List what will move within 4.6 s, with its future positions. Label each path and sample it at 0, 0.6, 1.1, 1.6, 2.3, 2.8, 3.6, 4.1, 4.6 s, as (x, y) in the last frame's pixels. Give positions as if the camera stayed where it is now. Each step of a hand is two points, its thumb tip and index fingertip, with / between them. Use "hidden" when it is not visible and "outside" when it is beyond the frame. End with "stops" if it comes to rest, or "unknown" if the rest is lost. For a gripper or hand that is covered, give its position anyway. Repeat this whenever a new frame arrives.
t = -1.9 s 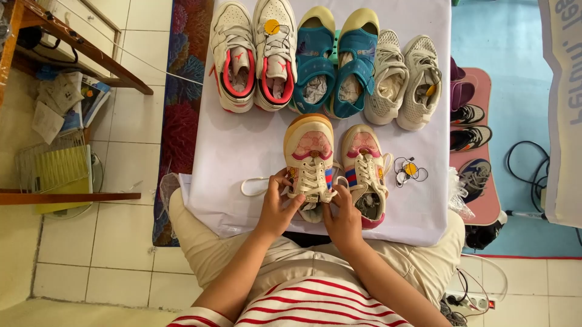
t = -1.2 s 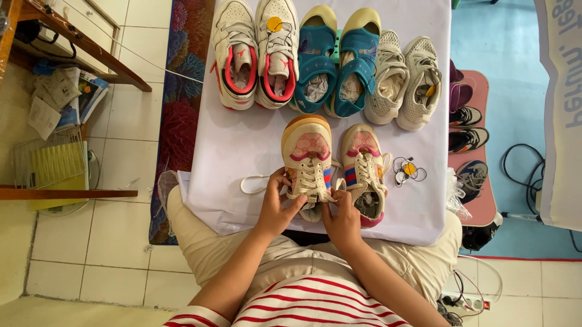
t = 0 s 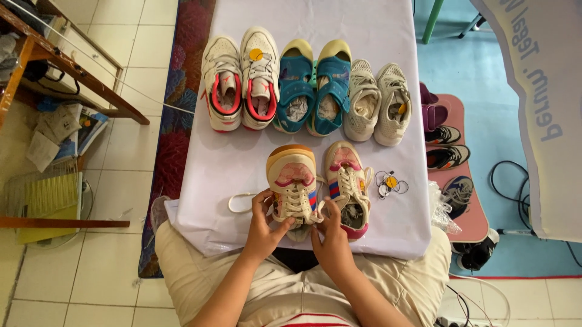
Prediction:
cream and pink lace-up sneaker: (294, 189) (297, 190) (295, 190) (297, 191) (294, 180) (301, 178) (296, 182) (298, 179) (306, 182)
left hand: (292, 220)/(274, 193) (298, 220)/(277, 198) (297, 220)/(276, 198) (298, 220)/(277, 198) (294, 209)/(276, 201) (298, 205)/(280, 205) (296, 212)/(293, 194) (295, 209)/(296, 186) (303, 213)/(293, 184)
right hand: (313, 230)/(325, 200) (361, 220)/(366, 205) (364, 239)/(368, 226) (366, 229)/(368, 216) (318, 216)/(323, 201) (315, 216)/(325, 209) (313, 220)/(321, 217) (315, 218)/(322, 218) (314, 219)/(327, 216)

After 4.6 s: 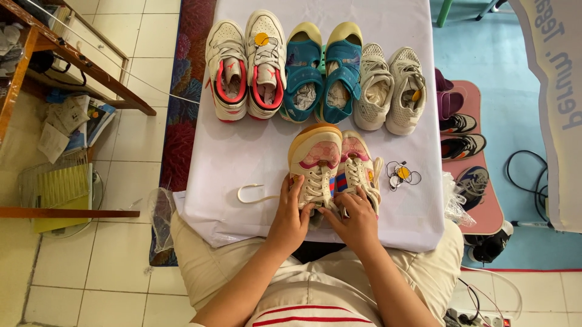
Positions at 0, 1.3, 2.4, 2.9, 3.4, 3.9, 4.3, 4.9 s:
cream and pink lace-up sneaker: (315, 173) (303, 181) stops
left hand: (311, 205)/(302, 175) (304, 186)/(281, 174) unknown
right hand: (322, 211)/(337, 208) (409, 170)/(405, 191) (347, 184)/(341, 194) (349, 183)/(351, 190) (358, 178)/(362, 172) (330, 194)/(330, 194) (338, 192)/(337, 194) (357, 184)/(355, 188)

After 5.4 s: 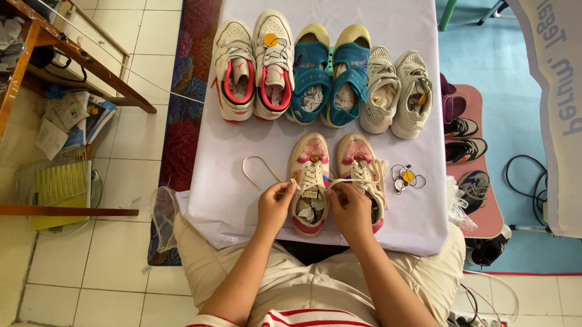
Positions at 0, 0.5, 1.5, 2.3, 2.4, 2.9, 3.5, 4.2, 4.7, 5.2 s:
left hand: (295, 184)/(293, 185) (310, 183)/(307, 185) (318, 186)/(318, 190) (314, 184)/(311, 182) (314, 185)/(315, 188) (318, 202)/(308, 198) (295, 188)/(296, 186) (244, 189)/(247, 186) (302, 200)/(298, 195) (293, 194)/(291, 191)
right hand: (329, 191)/(332, 189) (323, 186)/(321, 186) (315, 190)/(316, 183) (318, 191)/(318, 188) (318, 190)/(318, 188) (319, 190)/(318, 190) (323, 188)/(320, 191) (329, 189)/(328, 187) (349, 182)/(359, 166) (381, 186)/(388, 177)

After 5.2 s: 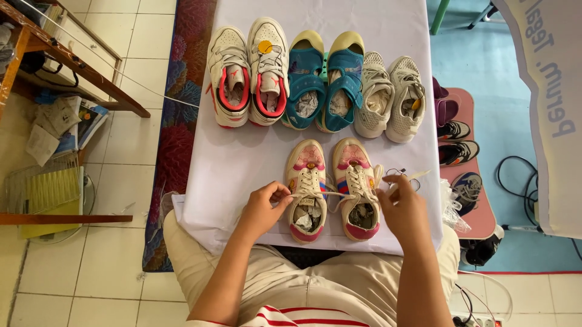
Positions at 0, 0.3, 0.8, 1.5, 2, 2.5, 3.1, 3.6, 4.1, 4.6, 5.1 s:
left hand: (290, 199)/(288, 197) (297, 201)/(294, 197) (297, 198)/(293, 198) (277, 196)/(277, 196) (269, 193)/(271, 193) (299, 184)/(303, 186) (302, 182)/(308, 181) (307, 186)/(312, 185) (309, 192)/(308, 189) (306, 186)/(302, 194) (307, 194)/(307, 194)
right hand: (377, 191)/(384, 182) (354, 194)/(354, 182) (326, 195)/(322, 192) (336, 199)/(335, 201) (346, 193)/(352, 207) (330, 185)/(330, 200) (316, 195)/(308, 195) (311, 200)/(312, 196) (311, 199)/(310, 194) (313, 198)/(315, 198) (313, 197)/(315, 199)

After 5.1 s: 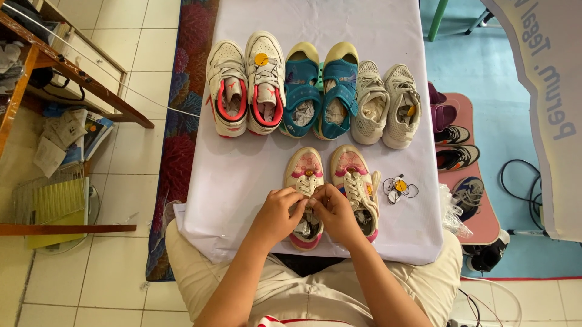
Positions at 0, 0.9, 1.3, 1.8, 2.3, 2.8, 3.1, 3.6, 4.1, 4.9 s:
left hand: (305, 202)/(305, 202) (307, 207)/(309, 202) (292, 196)/(286, 199) (277, 199)/(275, 201) (278, 201)/(278, 198) (278, 205)/(279, 200) (274, 206)/(276, 202) (273, 205)/(276, 202) (268, 204)/(271, 202) (277, 206)/(272, 193)
right hand: (311, 204)/(313, 207) (314, 202)/(313, 205) (316, 196)/(317, 197) (333, 205)/(334, 205) (330, 214)/(326, 206) (329, 208)/(326, 204) (340, 205)/(337, 202) (336, 208)/(330, 204) (346, 205)/(345, 203) (352, 201)/(352, 195)

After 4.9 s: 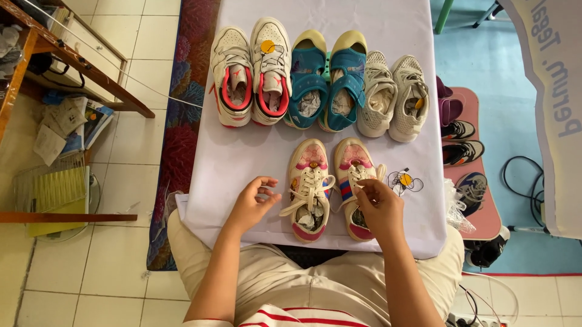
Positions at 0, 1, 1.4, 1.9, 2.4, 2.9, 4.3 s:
cream and pink lace-up sneaker: (309, 190) (261, 180) stops
cream and pink lace-up sneaker: (357, 188) (358, 188) (354, 189) (337, 192) stops
left hand: (281, 197)/(276, 183) (246, 196)/(246, 179) (252, 202)/(240, 168) (328, 205)/(326, 192) (317, 207)/(311, 208) (307, 193)/(298, 205) (330, 192)/(334, 196)
right hand: (357, 193)/(357, 187) (376, 215)/(388, 204) (368, 220)/(373, 204) (351, 213)/(356, 210) (361, 212)/(361, 216) (386, 206)/(387, 212) (345, 197)/(341, 195)

